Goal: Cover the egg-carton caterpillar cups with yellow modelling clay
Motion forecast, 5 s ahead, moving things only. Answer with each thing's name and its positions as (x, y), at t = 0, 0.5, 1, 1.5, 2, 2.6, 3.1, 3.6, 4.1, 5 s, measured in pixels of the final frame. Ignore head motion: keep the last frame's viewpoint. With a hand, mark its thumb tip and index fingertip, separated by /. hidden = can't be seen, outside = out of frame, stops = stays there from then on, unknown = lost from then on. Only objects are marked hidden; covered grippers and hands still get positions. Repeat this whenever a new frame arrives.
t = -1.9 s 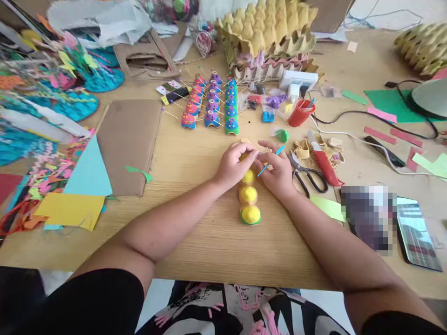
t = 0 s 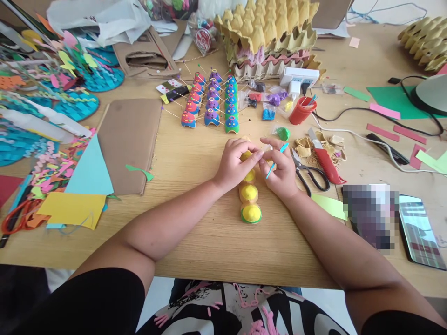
blue modelling tool: (277, 161) (280, 159) (276, 159) (282, 160) (273, 158) (278, 158) (283, 158) (286, 159) (280, 159) (287, 160)
left hand: (264, 152)/(258, 156) (261, 154)/(258, 158) (259, 156)/(256, 160) (253, 150)/(252, 156) (245, 147)/(246, 155) (263, 155)/(256, 152) (256, 149)/(253, 150) (261, 153)/(259, 145) (261, 154)/(258, 151) (253, 156)/(255, 139)
right hand: (258, 160)/(259, 163) (258, 158)/(265, 163) (262, 155)/(261, 160) (262, 155)/(264, 155) (251, 160)/(255, 148) (263, 152)/(259, 150) (270, 148)/(266, 146) (277, 149)/(269, 148) (265, 152)/(266, 153) (275, 149)/(277, 149)

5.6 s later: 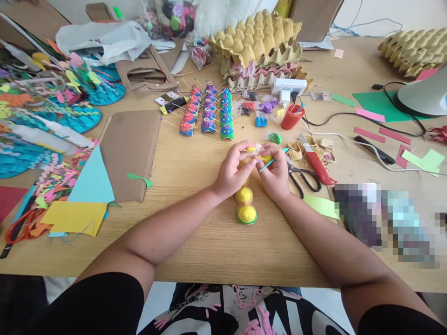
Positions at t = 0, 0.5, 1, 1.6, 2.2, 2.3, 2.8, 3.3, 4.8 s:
blue modelling tool: (269, 164) (272, 162) (270, 158) (267, 158) (259, 158) stops
plastic packet of yellow clay: (261, 154) (261, 152) (267, 156) (260, 154) (270, 155) stops
piece of yellow clay: (250, 150) (243, 150) (233, 145) (233, 148) (242, 154) (242, 153) (243, 154) (240, 156) (241, 158)
left hand: (256, 162)/(252, 147) (252, 155)/(245, 147) (222, 137)/(232, 143) (236, 149)/(235, 147) (242, 156)/(245, 152) (241, 154)/(244, 151) (241, 154)/(242, 150) (242, 155)/(241, 158) (238, 155)/(239, 147)
right hand: (255, 158)/(262, 157) (256, 155)/(267, 159) (261, 155)/(266, 155) (256, 144)/(253, 148) (242, 155)/(239, 153) (240, 156)/(239, 153) (241, 154)/(245, 158) (241, 155)/(246, 162) (245, 148)/(244, 158)

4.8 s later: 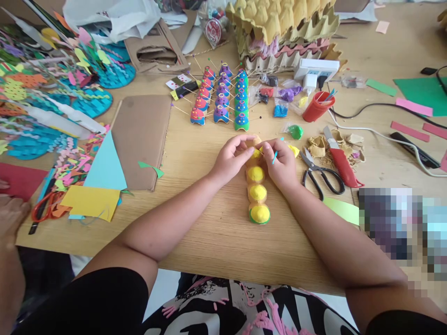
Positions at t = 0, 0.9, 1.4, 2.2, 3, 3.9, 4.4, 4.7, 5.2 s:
left hand: (254, 149)/(255, 140) (257, 154)/(252, 140) (257, 159)/(251, 142) (256, 147)/(253, 144) (252, 154)/(250, 155) (260, 158)/(263, 151) (259, 159)/(263, 151) (259, 158)/(264, 153) (263, 163)/(262, 154)
right hand: (264, 142)/(260, 153) (266, 141)/(262, 153) (264, 142)/(263, 154) (262, 145)/(264, 155) (256, 150)/(263, 159) (260, 153)/(262, 162) (258, 155)/(262, 162) (259, 155)/(259, 160) (261, 153)/(265, 168)

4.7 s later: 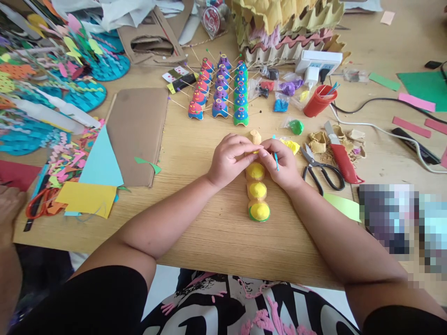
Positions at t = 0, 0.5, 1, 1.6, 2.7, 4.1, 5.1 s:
left hand: (259, 153)/(263, 148) (263, 158)/(262, 149) (258, 153)/(258, 146) (258, 147)/(249, 154) (257, 143)/(249, 146) (255, 144)/(238, 159) (247, 138)/(241, 148)
right hand: (258, 150)/(259, 156) (261, 148)/(264, 164) (260, 146)/(260, 155) (258, 146)/(261, 160) (262, 142)/(265, 153) (255, 146)/(265, 160) (260, 148)/(264, 154)

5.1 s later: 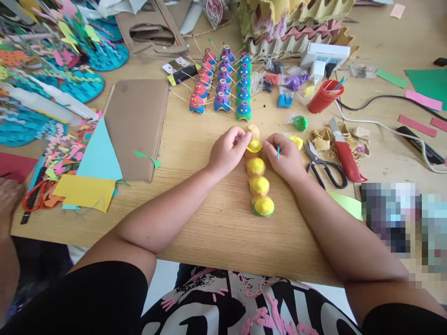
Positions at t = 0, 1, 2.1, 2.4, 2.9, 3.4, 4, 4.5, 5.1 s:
blue modelling tool: (279, 151) (274, 150) (278, 146) (285, 145) (290, 145) (288, 147) (291, 147) (287, 148) (291, 146)
piece of yellow clay: (254, 146) (256, 145) (259, 142) (263, 140) (261, 136) (258, 136) (260, 141) (259, 146) (263, 142)
left hand: (250, 133)/(243, 143) (248, 132)/(245, 142) (249, 131)/(249, 136) (252, 124)/(250, 124) (255, 132)/(255, 119) (247, 122)/(256, 121) (256, 129)/(260, 127) (259, 133)/(260, 131) (256, 128)/(262, 138)
right hand: (263, 144)/(267, 150) (248, 150)/(254, 142) (252, 148)/(256, 139) (255, 146)/(261, 134) (277, 131)/(274, 132) (270, 133)/(273, 144) (270, 133)/(275, 141) (267, 137)/(272, 144) (272, 133)/(275, 142)

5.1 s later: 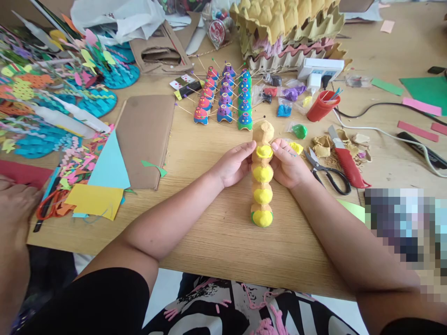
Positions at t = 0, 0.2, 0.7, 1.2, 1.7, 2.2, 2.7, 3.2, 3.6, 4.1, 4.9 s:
blue modelling tool: (291, 154) (292, 153) (292, 154) (291, 156) (290, 153) (289, 155) (288, 153) (282, 156) (282, 159) (284, 158) hidden
left hand: (257, 137)/(263, 147) (260, 141)/(264, 150) (259, 138)/(266, 149) (259, 144)/(263, 150) (257, 138)/(263, 147) (259, 143)/(260, 149) (259, 138)/(263, 149) (261, 144)/(259, 149) (262, 146)/(260, 150) (262, 146)/(256, 154) (258, 142)/(261, 148)
right hand: (272, 142)/(276, 150) (271, 143)/(275, 151) (269, 145)/(277, 151) (269, 146)/(276, 154) (271, 142)/(274, 152) (271, 144)/(274, 153) (268, 145)/(279, 149) (263, 151)/(266, 134) (259, 152)/(263, 138) (260, 153)/(262, 141) (277, 139)/(276, 144)

